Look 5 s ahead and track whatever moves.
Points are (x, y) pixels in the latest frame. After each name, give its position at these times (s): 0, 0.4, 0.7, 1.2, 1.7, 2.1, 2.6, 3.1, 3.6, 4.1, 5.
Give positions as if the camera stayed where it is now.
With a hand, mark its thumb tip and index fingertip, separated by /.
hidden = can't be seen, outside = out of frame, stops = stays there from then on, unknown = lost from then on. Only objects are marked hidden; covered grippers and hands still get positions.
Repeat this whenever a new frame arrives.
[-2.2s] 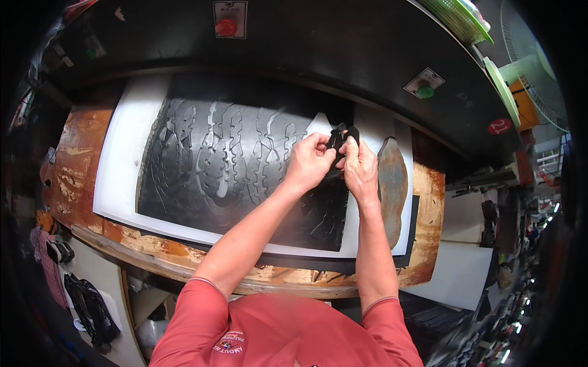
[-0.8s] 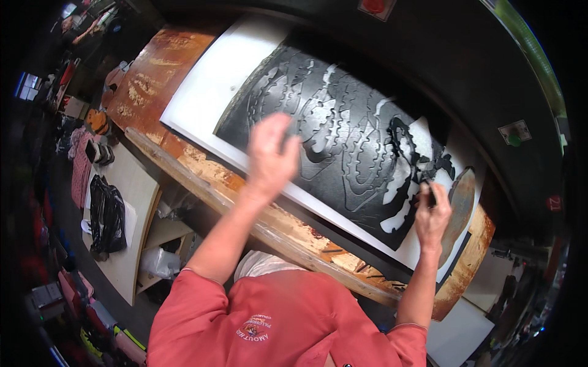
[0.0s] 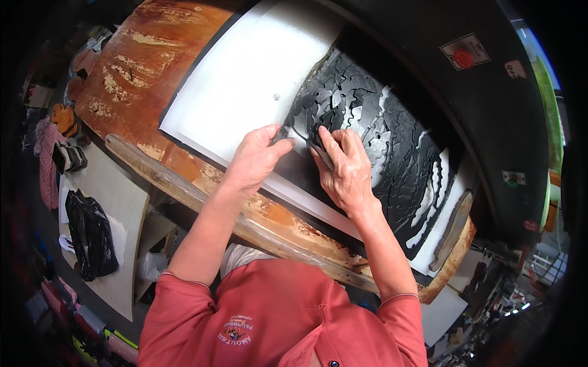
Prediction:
bunch of black notched rubber cut-outs: (333, 128) (349, 127) (366, 131) (359, 137) (329, 137) (338, 138) (330, 134) (339, 121) (329, 119) (342, 123) (332, 110)
left hand: (295, 139)/(302, 131) (300, 140)/(310, 133) (301, 133)/(294, 103) (325, 145)/(317, 109) (318, 140)/(306, 140) (322, 139)/(315, 135) (316, 138)/(314, 142) (323, 135)/(321, 141) (321, 138)/(314, 135) (329, 150)/(326, 134) (323, 139)/(325, 127)
right hand: (316, 153)/(322, 126) (344, 144)/(346, 138) (380, 147)/(370, 148) (357, 164)/(359, 155) (336, 171)/(336, 148) (331, 167)/(340, 152) (324, 158)/(337, 151) (343, 154)/(343, 150) (323, 169)/(329, 152) (339, 160)/(336, 154) (339, 154)/(346, 134)

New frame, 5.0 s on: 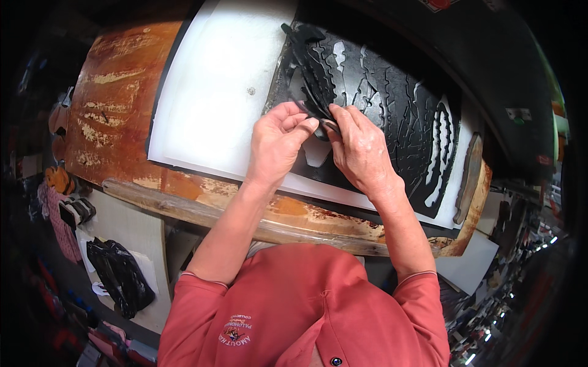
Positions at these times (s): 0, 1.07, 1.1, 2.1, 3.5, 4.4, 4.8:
bunch of black notched rubber cut-outs: (312, 87) (489, 144) (465, 128) (378, 111) (438, 106) (407, 134) (414, 129)
left hand: (312, 121)/(310, 107) (287, 125)/(279, 96) (287, 130)/(278, 97) (355, 124)/(360, 122) (378, 164)/(385, 149) (393, 151)/(391, 139) (393, 151)/(392, 137)
right hand: (333, 131)/(334, 108) (468, 143)/(465, 143) (456, 146)/(456, 145) (379, 148)/(381, 145) (445, 124)/(433, 138) (399, 171)/(410, 161) (413, 164)/(413, 161)

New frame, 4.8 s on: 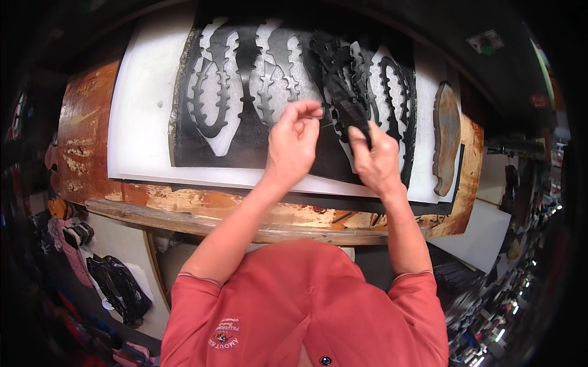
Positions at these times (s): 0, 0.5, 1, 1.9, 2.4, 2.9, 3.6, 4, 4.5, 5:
bunch of black notched rubber cut-outs: (343, 92) (375, 94) (363, 96) (345, 74) (365, 80) (524, 125) (364, 170) (314, 300) (219, 288) (154, 266)
U-shaped black rubber scrap: hidden (362, 131) (340, 123) (335, 109) (333, 101) (341, 96) hidden hidden hidden hidden
left hand: (316, 122)/(316, 107) (373, 146)/(351, 113) (335, 125)/(330, 105) (343, 111)/(341, 103) (324, 117)/(332, 119) (322, 116)/(324, 103) (349, 243)/(332, 186) (334, 319)/(365, 193) (234, 295)/(242, 275) (159, 272)/(162, 260)
right hand: (352, 131)/(354, 128) (385, 122)/(370, 123) (371, 119)/(358, 130) (347, 116)/(352, 114) (373, 104)/(374, 119) (516, 130)/(507, 133) (402, 223)/(409, 215) (369, 280)/(346, 272) (219, 255)/(192, 255) (153, 238)/(125, 248)

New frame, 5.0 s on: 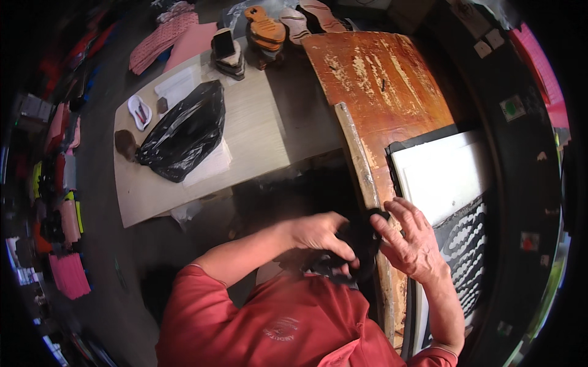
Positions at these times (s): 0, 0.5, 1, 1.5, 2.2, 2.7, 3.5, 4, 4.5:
bunch of black notched rubber cut-outs: (354, 248) (381, 93) (447, 170) (406, 168) (381, 101) (390, 92) stops
large black rubber sheet: (462, 261) (462, 261) (462, 261) (462, 261) (462, 261) (462, 261) (456, 272) (452, 296) (431, 273)
sole-shaped metal cutting die: (453, 344) (453, 344) (453, 344) (453, 344) (453, 344) (453, 344) (453, 337) (453, 335) (453, 331)
left hand: (353, 257)/(360, 252) (407, 97)/(409, 97) (468, 177)/(469, 177) (396, 130)/(396, 112) (369, 98)/(373, 109) (411, 288)/(428, 271) (412, 293)/(432, 285) (400, 314)/(414, 311) (352, 313)/(355, 306)
right hand: (385, 241)/(375, 216) (423, 273)/(430, 265) (428, 240)/(450, 221) (413, 203)/(414, 199) (410, 104)/(408, 81) (451, 305)/(458, 301) (439, 337)/(448, 345) (444, 334)/(453, 341) (453, 325)/(461, 333)

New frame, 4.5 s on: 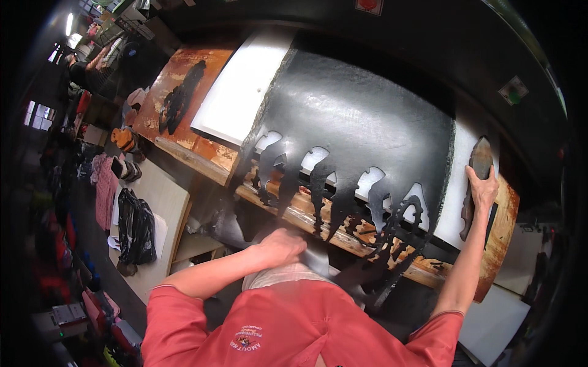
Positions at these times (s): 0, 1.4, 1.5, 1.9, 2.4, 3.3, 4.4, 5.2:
large black rubber sheet: (345, 156) (351, 121) (351, 121) (351, 121) (351, 121) (365, 117) (338, 125) (335, 166)
sole-shaped metal cutting die: (478, 174) (332, 87) (323, 80) (313, 77) (315, 90) hidden hidden (283, 97)
worn wooden sliding table with white cutting board: (312, 188) (312, 188) (312, 188) (312, 188) (312, 188) (331, 119) (271, 102) (274, 202)
left hand: (298, 259)/(297, 250) (278, 123)/(280, 103) (278, 122)/(280, 102) (281, 119)/(282, 101) (272, 146)/(271, 138) (298, 100)/(294, 105) (311, 119)/(305, 126) (257, 136)/(258, 120)
right hand: (468, 169)/(492, 165) (315, 129)/(338, 93) (309, 123)/(331, 86) (300, 115)/(320, 83) (314, 151)/(333, 111) (515, 155)/(513, 149) (421, 137)/(427, 144) (273, 141)/(301, 105)

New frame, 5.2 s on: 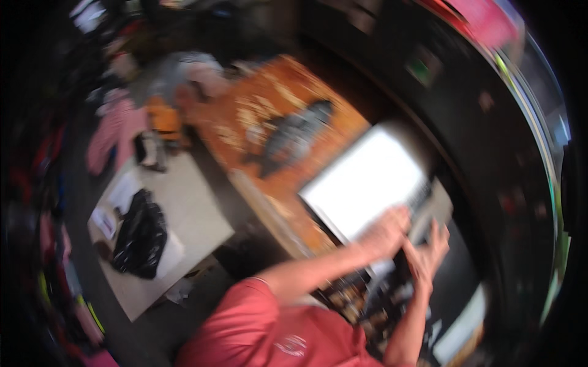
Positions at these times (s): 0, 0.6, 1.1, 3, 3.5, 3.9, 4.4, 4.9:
large black rubber sheet: (432, 280) (432, 280) (432, 280) (432, 280) (409, 287) (413, 287) (414, 284) (434, 268)
sole-shaped metal cutting die: (432, 211) (455, 235) (487, 254) hidden hidden hidden hidden (509, 274)
worn wooden sliding table with white cutting board: (354, 243) (354, 243) (354, 243) (354, 243) (399, 288) (403, 290) (399, 283) (397, 283)
left hand: (400, 235)/(406, 221) (411, 262)/(424, 239) (406, 260)/(420, 238) (383, 282)/(376, 284) outside unknown
right hand: (402, 241)/(434, 221) (445, 248)/(452, 225) (471, 273)/(484, 250) (508, 341)/(503, 338) (447, 329)/(443, 332) (443, 334)/(439, 334) (438, 337)/(433, 338) (456, 336)/(456, 337)

